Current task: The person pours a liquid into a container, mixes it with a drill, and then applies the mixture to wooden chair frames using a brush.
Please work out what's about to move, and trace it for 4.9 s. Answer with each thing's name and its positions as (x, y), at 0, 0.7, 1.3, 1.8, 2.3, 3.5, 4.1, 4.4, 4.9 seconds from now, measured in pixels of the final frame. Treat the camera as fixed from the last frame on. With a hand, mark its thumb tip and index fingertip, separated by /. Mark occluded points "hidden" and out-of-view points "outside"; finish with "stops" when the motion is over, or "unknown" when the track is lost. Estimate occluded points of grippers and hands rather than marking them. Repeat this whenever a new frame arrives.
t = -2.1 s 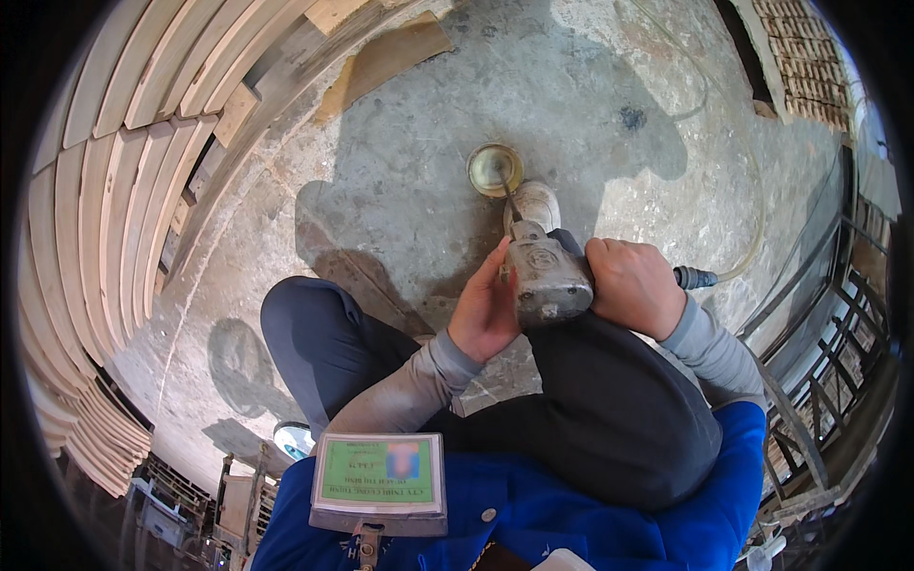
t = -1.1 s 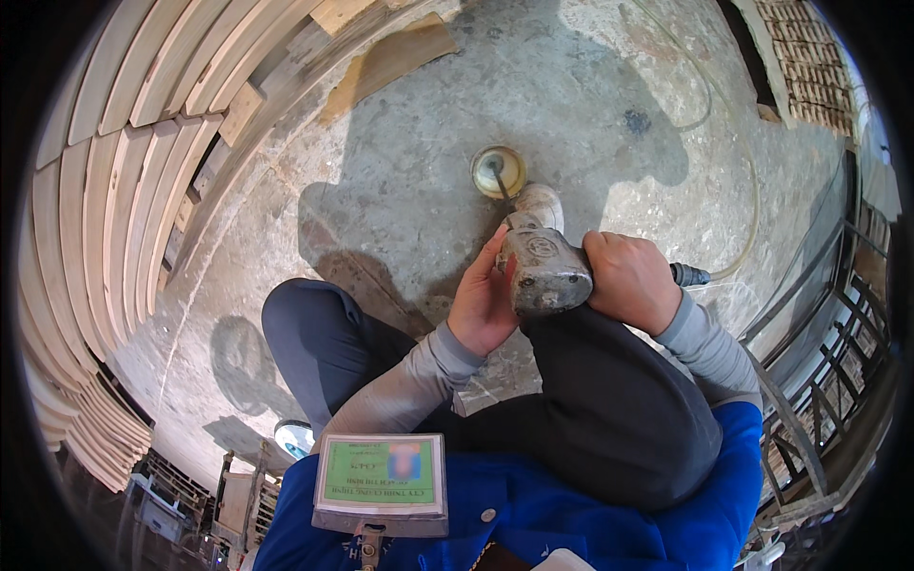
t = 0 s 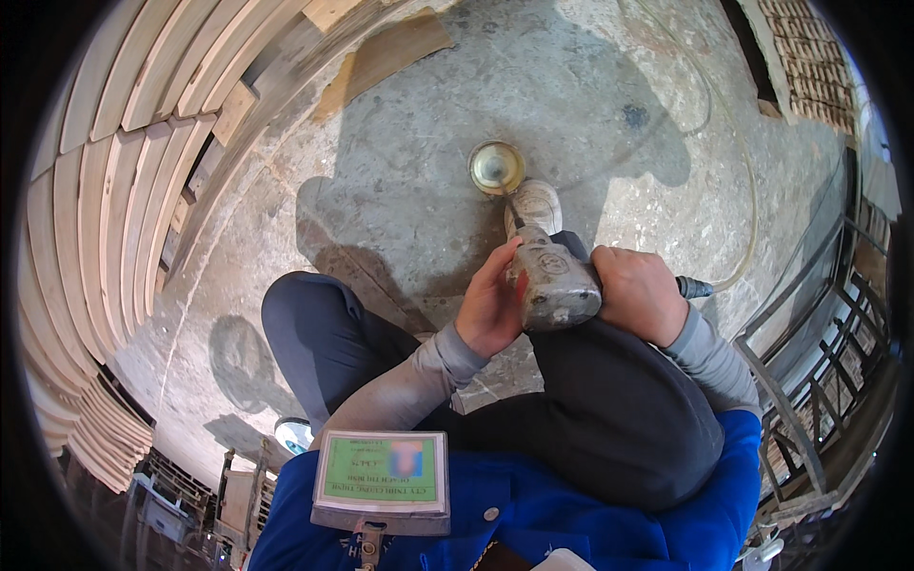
gray pneumatic drill: (554, 281) (556, 276) (552, 274) (559, 285) (573, 293) (577, 117) (577, 117) hidden hidden
T-shaped metal mixing rod: (511, 204) (513, 190) (509, 184) (512, 189) (497, 179) (393, 95) (393, 95) (393, 95) hidden
glue cup with flat green handle: (496, 167) (496, 167) (496, 167) (496, 167) (496, 167) (496, 167) (558, 16) hidden hidden
left hand: (511, 243)/(533, 240) (521, 198)/(528, 200) (509, 191)/(524, 195) (511, 195)/(525, 199) (495, 185)/(515, 189) (488, 224)/(486, 212) (543, 96)/(535, 100) (808, 80)/(797, 75) outside
right hand: (591, 290)/(605, 273) (601, 277)/(610, 268) (598, 277)/(606, 266) (606, 287)/(614, 275) (609, 306)/(605, 236) (531, 209)/(538, 180) (539, 254)/(505, 210) (466, 535)/(386, 471) unknown

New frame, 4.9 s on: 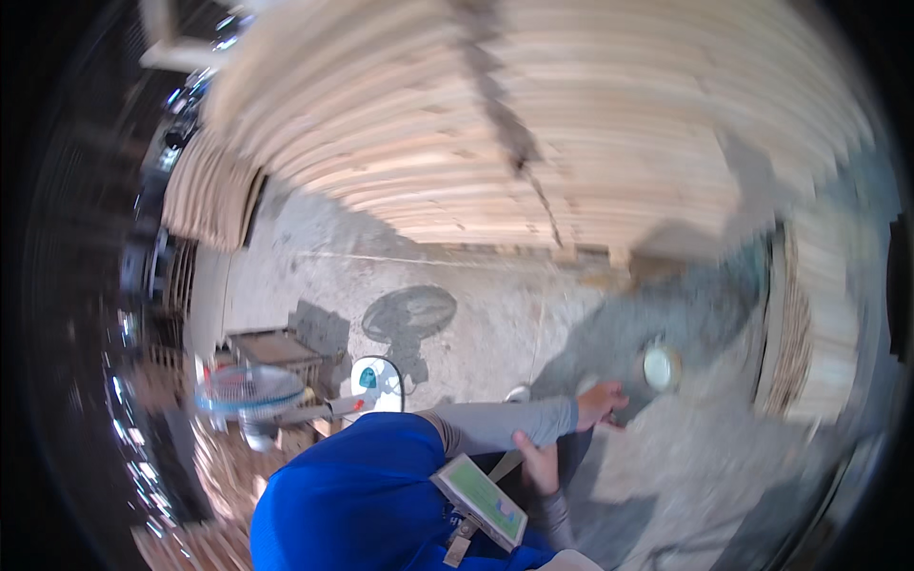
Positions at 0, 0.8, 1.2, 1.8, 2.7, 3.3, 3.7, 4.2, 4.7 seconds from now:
glue cup with flat green handle: (658, 368) (288, 294) (218, 266) (205, 244) (234, 104) (255, 71) (264, 58) (269, 57) (273, 46)
left hand: (626, 399)/(627, 398) (297, 331)/(296, 316) (220, 299)/(224, 293) (190, 256)/(199, 254) (225, 111)/(231, 108) (248, 77)/(253, 75) (257, 63)/(262, 61) (262, 60)/(267, 59) (266, 50)/(271, 49)
right hand: (515, 435)/(524, 413) (352, 305)/(364, 304) (264, 225)/(257, 224) (204, 162)/(209, 162) (258, 84)/(259, 87) (282, 41)/(283, 40) (299, 44)/(301, 45) (314, 49)/(317, 48) (314, 49)/(318, 48)

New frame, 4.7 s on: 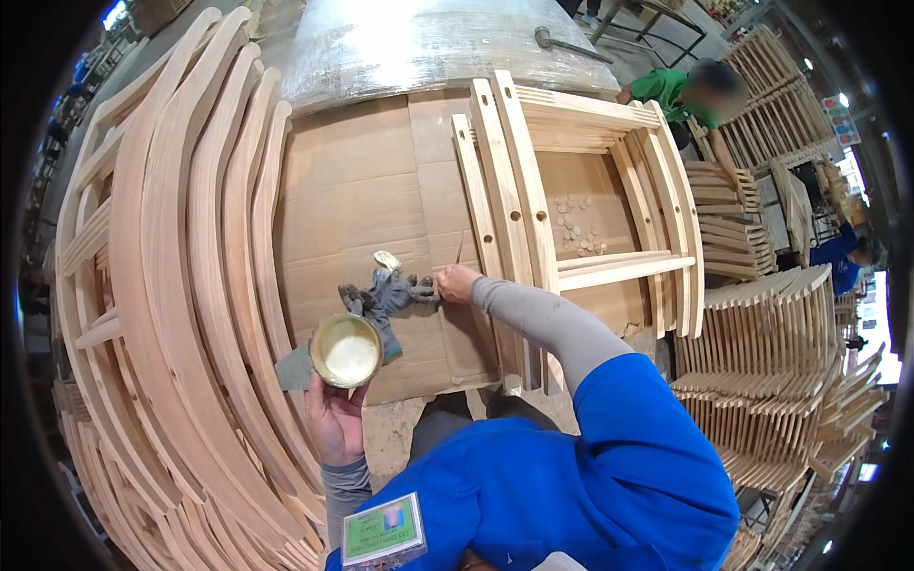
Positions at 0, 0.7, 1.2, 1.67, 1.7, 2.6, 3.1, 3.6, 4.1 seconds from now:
glue cup with flat green handle: (346, 351) (501, 284) (685, 266) (677, 253) (679, 253) (687, 240) (690, 258) (692, 241) (687, 269)
thin wooden brush: (458, 257) (729, 256) (781, 270) (772, 255) (773, 249) (772, 229) (786, 265) (755, 253) (757, 274)
left hand: (310, 376)/(319, 354) (447, 315)/(449, 289) (665, 276)/(660, 261) (662, 277)/(654, 262) (664, 275)/(656, 260) (674, 241)/(666, 225) (674, 249)/(667, 234) (678, 256)/(668, 242) (669, 289)/(663, 274)
right hand: (444, 291)/(448, 282) (713, 257)/(716, 244) (763, 270)/(771, 266) (750, 255)/(757, 251) (751, 250)/(757, 246) (742, 233)/(747, 231) (767, 272)/(770, 270) (737, 253)/(741, 249) (739, 270)/(746, 273)

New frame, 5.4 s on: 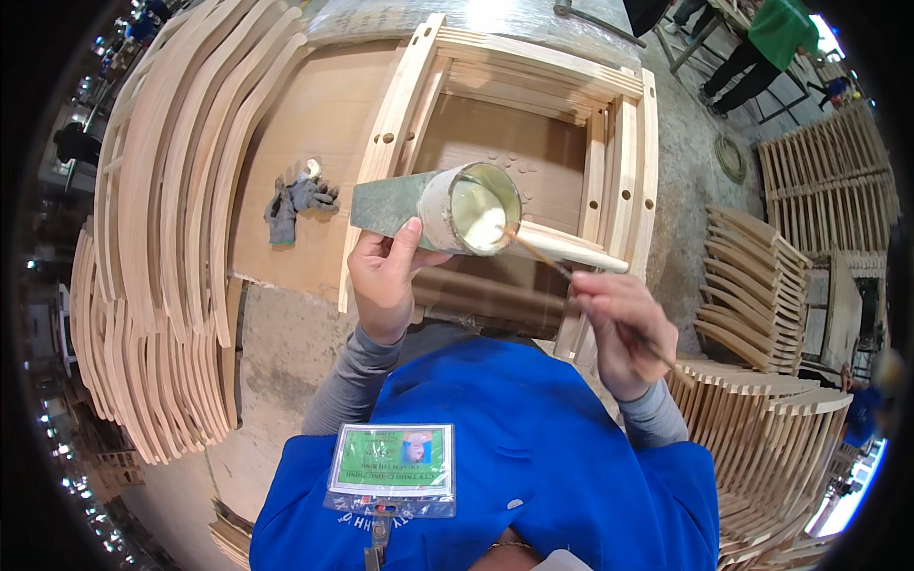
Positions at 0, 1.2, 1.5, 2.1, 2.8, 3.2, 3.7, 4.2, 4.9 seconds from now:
glue cup with flat green handle: (470, 208) (501, 187) (482, 178) (470, 184) (465, 181) (497, 174) (503, 161) (508, 167) (308, 217)
thin wooden brush: (596, 297) (607, 247) (708, 204) (693, 191) (686, 191) (672, 202) (595, 264) (608, 217) (401, 97)
left hand: (412, 221)/(421, 206) (443, 206)/(448, 187) (432, 192)/(437, 174) (419, 196)/(425, 180) (412, 195)/(415, 177) (438, 187)/(440, 162) (451, 187)/(454, 168) (453, 184)/(460, 168) (278, 250)/(275, 236)
right hand: (580, 309)/(588, 305) (620, 256)/(627, 248) (728, 215)/(731, 208) (687, 185)/(688, 190) (675, 189)/(681, 194) (691, 206)/(696, 200) (614, 290)/(629, 279) (638, 229)/(651, 220) (386, 104)/(400, 103)

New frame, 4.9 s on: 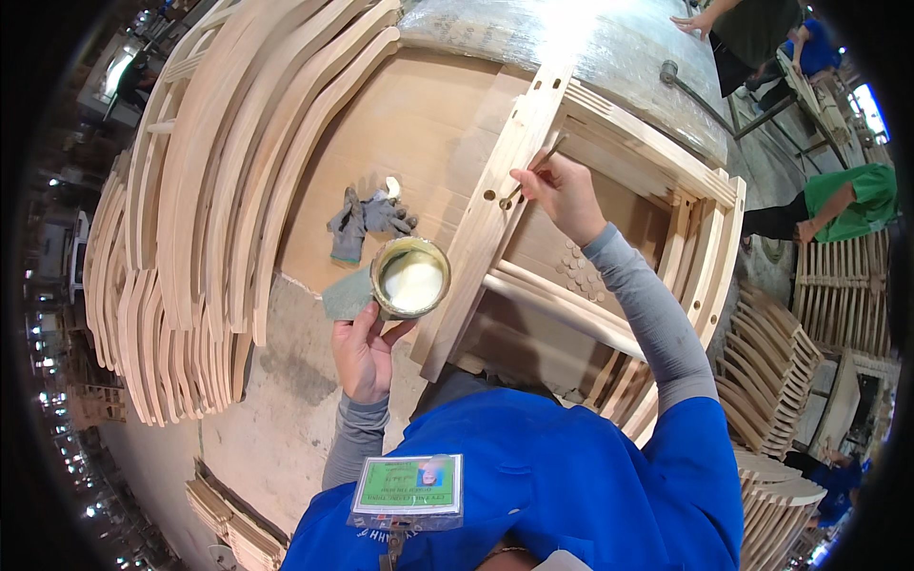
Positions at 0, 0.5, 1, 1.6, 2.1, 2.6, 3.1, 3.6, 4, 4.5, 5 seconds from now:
glue cup with flat green handle: (408, 277) (381, 254) (388, 236) (481, 236) (501, 199) (499, 145) (455, 162) (445, 182) (442, 181) (440, 179) (458, 139)
thin wooden brush: (533, 170) (509, 179) (520, 176) (653, 303) (645, 328) (628, 230) (612, 44) (592, 45) (578, 46) (571, 51) (622, 48)
left hand: (371, 307)/(367, 288) (341, 292)/(337, 266) (340, 272)/(342, 241) (404, 270)/(392, 219) (425, 248)/(402, 197) (445, 185)/(425, 152) (416, 182)/(414, 164) (406, 199)/(400, 183) (404, 198)/(397, 182) (399, 197)/(400, 182) (410, 165)/(416, 149)
right hand: (516, 173)/(528, 175) (495, 192)/(515, 190) (506, 187)/(518, 187) (619, 305)/(641, 293) (651, 345)/(674, 338) (644, 234)/(653, 227) (607, 36)/(609, 43) (584, 35)/(588, 41) (566, 45)/(573, 48) (558, 59)/(569, 59) (618, 51)/(617, 51)

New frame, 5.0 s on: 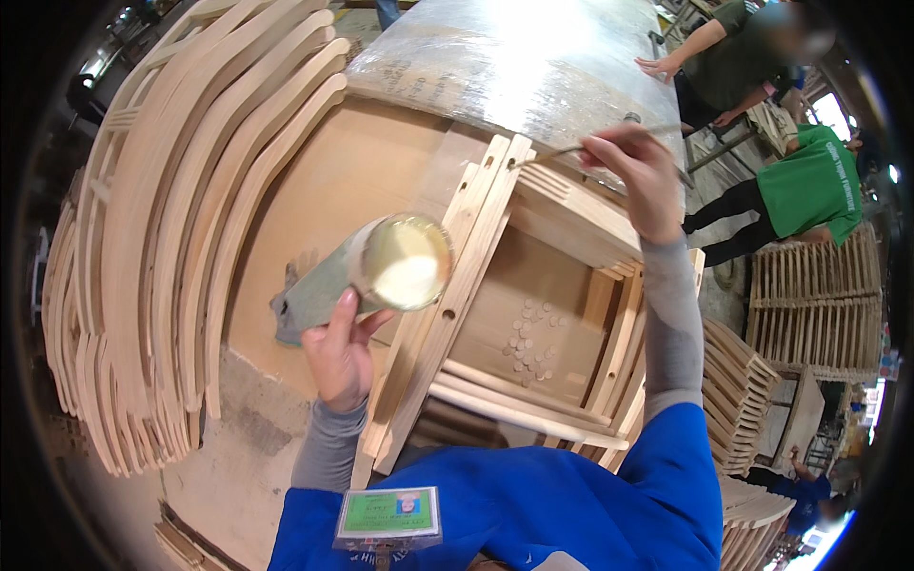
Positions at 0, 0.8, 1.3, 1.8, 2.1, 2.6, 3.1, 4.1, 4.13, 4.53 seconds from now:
glue cup with flat green handle: (398, 263) (491, 378) (547, 327) (501, 302) (467, 304) (450, 301) (437, 311) (383, 378) (376, 384) (322, 465)
thin wooden brush: (600, 144) (597, 487) (641, 368) (760, 299) (741, 275) (732, 263) (728, 270) (692, 391) (688, 399) (603, 533)
left hand: (347, 298)/(352, 274) (421, 442)/(364, 367) (495, 371)/(482, 325) (462, 341)/(476, 316) (430, 341)/(442, 317) (412, 339)/(424, 315) (400, 351)/(414, 322) (333, 440)/(341, 404) (328, 450)/(334, 414) (283, 499)/(284, 473)
right hand: (594, 149)/(593, 146) (592, 492)/(618, 498) (659, 376)/(657, 376) (767, 293)/(758, 290) (743, 267)/(737, 269) (730, 257)/(726, 262) (726, 262)/(725, 270) (722, 301)/(718, 285) (750, 280)/(745, 259) (604, 535)/(601, 522)

